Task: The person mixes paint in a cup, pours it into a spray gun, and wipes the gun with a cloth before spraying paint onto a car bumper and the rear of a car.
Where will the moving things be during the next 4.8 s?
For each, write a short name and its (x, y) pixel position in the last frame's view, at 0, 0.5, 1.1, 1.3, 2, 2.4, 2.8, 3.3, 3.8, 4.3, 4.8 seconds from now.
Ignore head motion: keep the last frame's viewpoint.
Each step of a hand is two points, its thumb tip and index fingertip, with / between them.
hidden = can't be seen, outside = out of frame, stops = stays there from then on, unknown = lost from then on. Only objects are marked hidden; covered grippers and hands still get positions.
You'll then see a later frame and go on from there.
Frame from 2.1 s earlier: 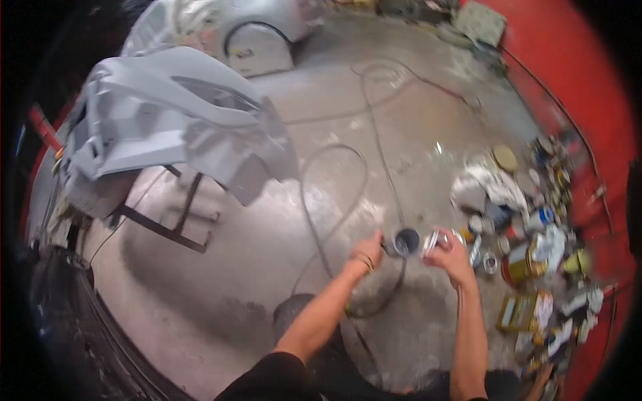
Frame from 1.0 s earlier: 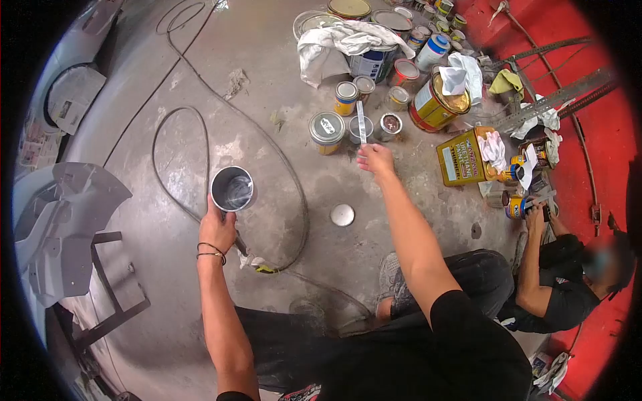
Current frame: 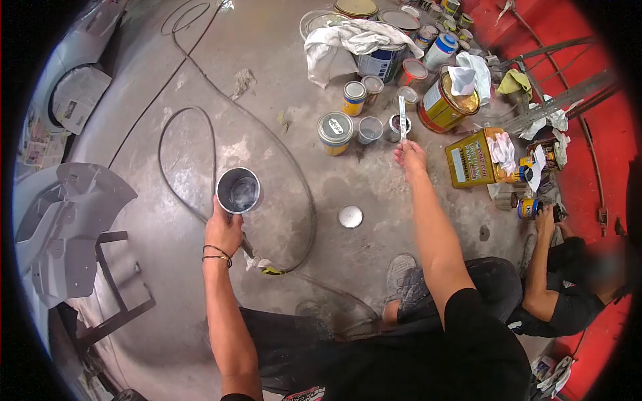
metal spray gun with cup: (237, 195) (238, 207) (263, 192) (273, 177) (266, 175) (250, 176) (201, 208) (167, 290) (203, 292) (204, 277) (196, 267)
round spray gun cup lid: (350, 217) (350, 217) (350, 217) (350, 217) (350, 217) (350, 217) (350, 217) (350, 217) (342, 218) (188, 258) (168, 286)
clear plastic mixing cup: (369, 130) (370, 132) (378, 128) (341, 129) (256, 173) (247, 171) (352, 167) (365, 160) stops
left hand: (236, 215)/(221, 194) (243, 224)/(225, 200) (254, 214)/(243, 196) (258, 201)/(250, 186) (248, 197)/(243, 185) (238, 201)/(232, 191) (209, 227)/(201, 217) (186, 293)/(178, 288) (220, 296)/(217, 296) (219, 287)/(213, 287) (212, 278)/(205, 281)
right hand: (403, 140)/(400, 142) (361, 146)/(381, 136) (361, 141)/(382, 118) (337, 153)/(346, 110) (287, 177)/(242, 154) (264, 190)/(242, 147) (339, 179)/(355, 158) (352, 169)/(369, 156) (335, 232)/(333, 203) (189, 274)/(180, 254) (179, 294)/(168, 283)

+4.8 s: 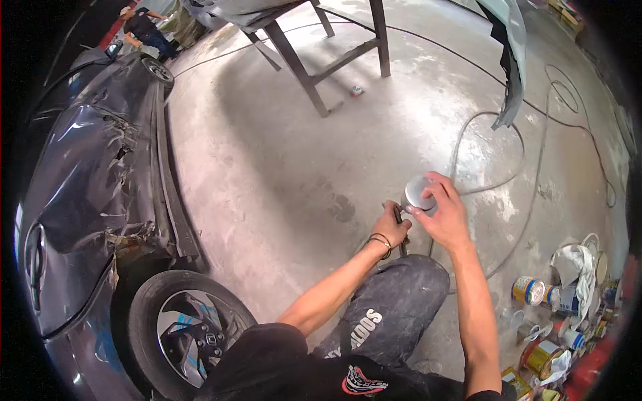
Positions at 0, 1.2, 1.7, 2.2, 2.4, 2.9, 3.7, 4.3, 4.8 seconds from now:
metal spray gun with cup: (413, 199) (345, 184) (334, 195) (389, 215) (389, 215) (389, 215) hidden hidden hidden
round spray gun cup lid: (421, 191) (343, 174) (331, 178) (409, 212) (456, 236) hidden hidden hidden hidden
larger yellow and blue can: (528, 291) (528, 291) (528, 291) (527, 292) (531, 293) (526, 292) (528, 308) (525, 312) (525, 312)
larger metal can lid with label: (537, 292) (537, 292) (537, 292) (532, 291) (534, 292) (537, 297) (540, 353) (523, 368) (521, 366)
left hand: (405, 220)/(395, 208) (354, 201)/(349, 202) (340, 198)/(343, 211) (445, 218)/(441, 188) (497, 283)/(516, 257) (520, 311)/(543, 283) (520, 323)/(547, 310) (517, 321)/(542, 321) (516, 321)/(539, 325)
right hand: (415, 208)/(429, 194) (503, 277)/(511, 260) (536, 356)/(544, 349) (527, 302)/(545, 291) (530, 305)/(543, 297) (538, 303)/(551, 297) (548, 365)/(546, 354) (529, 379)/(527, 371) (527, 377)/(526, 368)

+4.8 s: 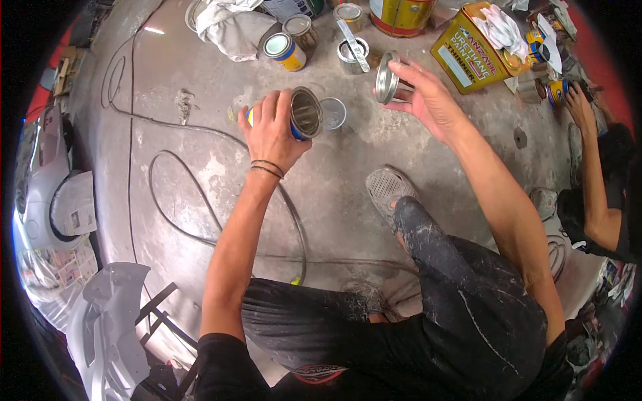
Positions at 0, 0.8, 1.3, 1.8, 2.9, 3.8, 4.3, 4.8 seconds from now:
larger yellow and blue can: (293, 113) (290, 111) (288, 111) (286, 115) (263, 123) (260, 100) (267, 101) (267, 101)
larger metal can lid with label: (386, 78) (376, 85) (371, 89) (365, 97) (256, 121) (252, 98) stops
small yellow and blue can: (285, 52) (285, 52) (285, 52) (285, 52) (285, 52) (285, 52) (286, 53) (267, 37)
small metal can lid: (277, 45) (277, 45) (277, 45) (277, 45) (277, 45) (277, 45) (277, 48) (263, 34)
left hand: (302, 136)/(292, 92) (301, 134)/(295, 88) (301, 135)/(294, 89) (302, 136)/(297, 89) (296, 133)/(247, 105) (266, 107)/(234, 97) (281, 54)/(275, 28) (271, 44)/(267, 16)
right hand: (398, 66)/(387, 65) (386, 73)/(378, 70) (378, 77)/(370, 72) (370, 82)/(362, 76) (270, 143)/(244, 103) (308, 79)/(310, 45) (379, 66)/(383, 37) (351, 57)/(352, 29)

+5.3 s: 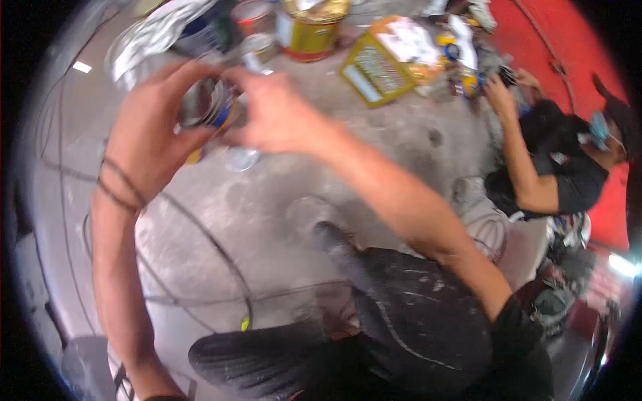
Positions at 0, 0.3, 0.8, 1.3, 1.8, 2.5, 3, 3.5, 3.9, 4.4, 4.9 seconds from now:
small yellow and blue can: (211, 104) (255, 125) (267, 113) (265, 139) (258, 146) (259, 139) (254, 143) stops
small metal can lid: (199, 102) (242, 121) (185, 147) (238, 270) (233, 290) (205, 246) (249, 284) (249, 288) (250, 289) (250, 290) (246, 283)
left hand: (197, 133)/(213, 75) (232, 156)/(254, 96) (203, 167)/(174, 120) (258, 285)/(230, 252) (252, 301)/(224, 273) (219, 259)/(190, 222) (263, 295)/(240, 271) (262, 299)/(240, 274) (264, 301)/(240, 276) (264, 301)/(240, 277) (264, 294)/(238, 272)
right hand: (224, 140)/(223, 79) (250, 159)/(250, 94) (269, 151)/(281, 89) (267, 163)/(263, 120) (268, 166)/(252, 129) (267, 158)/(254, 122) (267, 158)/(243, 129) (267, 161)/(242, 130) (266, 159)/(239, 130) stops

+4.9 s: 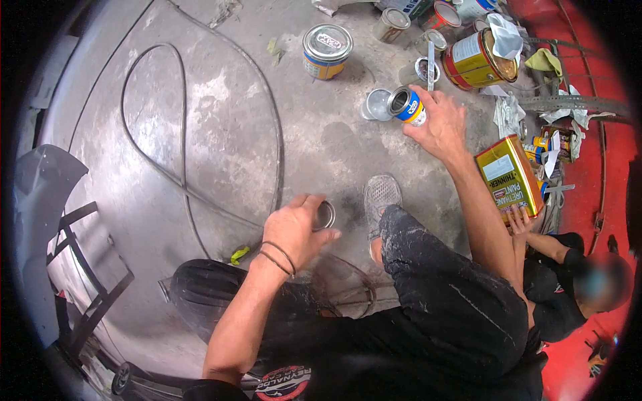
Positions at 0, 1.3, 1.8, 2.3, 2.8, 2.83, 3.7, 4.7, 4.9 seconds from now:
larger yellow and blue can: (327, 52) (327, 52) (327, 52) (320, 47) (337, 35) (349, 32) (483, 245) (497, 216) (497, 154)
larger metal can lid with label: (328, 42) (340, 42) (341, 43) (234, 81) (221, 164) (222, 161) (362, 144) (347, 152) (335, 154)
small yellow and blue can: (407, 106) (381, 44) (376, 47) stops
small metal can lid: (323, 215) (385, 37) stops
left hand: (334, 236)/(321, 199) (339, 62)/(345, 20) (341, 59)/(347, 20) (263, 85)/(233, 67) (241, 172)/(205, 139) (247, 172)/(210, 137) (386, 160)/(367, 119) (378, 173)/(355, 132) (363, 175)/(333, 132)
right hand: (412, 127)/(413, 87) (374, 53)/(393, 33) (397, 70)/(421, 43) (337, 62)/(348, 15) (345, 51)/outside (359, 52)/outside (501, 256)/(510, 266) (510, 230)/(534, 228) (515, 174)/(558, 147)

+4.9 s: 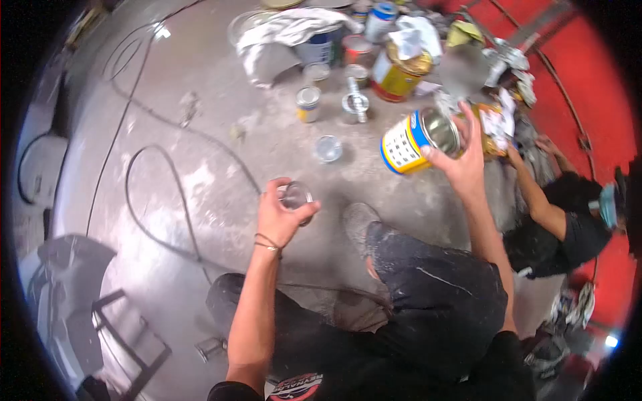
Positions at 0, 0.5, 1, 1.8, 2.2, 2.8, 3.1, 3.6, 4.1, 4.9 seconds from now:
clear plastic mixing cup: (328, 149) (328, 149) (328, 149) (328, 149) (326, 150) (327, 148) (332, 151) (369, 161) (421, 157) (481, 126)
larger yellow and blue can: (419, 141) (261, 104) (276, 106) stops
larger metal can lid with label: (294, 197) (240, 230) (268, 101) stops
rectangular gold paint thinner tin: (488, 132) (488, 132) (488, 132) (488, 132) (488, 132) (471, 134) (469, 133) (454, 132) (498, 146) (546, 129)
pinkish white rag: (497, 122) (497, 122) (497, 122) (497, 122) (497, 122) (493, 121) (495, 130) (474, 126) (534, 137) (584, 130)
left hand: (316, 205)/(288, 183) (260, 230)/(230, 220) (282, 115)/(259, 88) (276, 104)/(253, 83) (335, 169)/(307, 141) (343, 154)/(322, 138) (350, 158)/(326, 140) (386, 172)/(367, 144) (439, 177)/(417, 133) (502, 153)/(477, 103)
right hand: (425, 149)/(461, 104) (258, 116)/(252, 75) (318, 127)/(323, 95) (472, 152)/(495, 154) (497, 134)/(503, 133) (488, 122)/(497, 117) (487, 132)/(499, 124) (470, 147)/(470, 115) (527, 186)/(521, 126) (575, 194)/(566, 123)

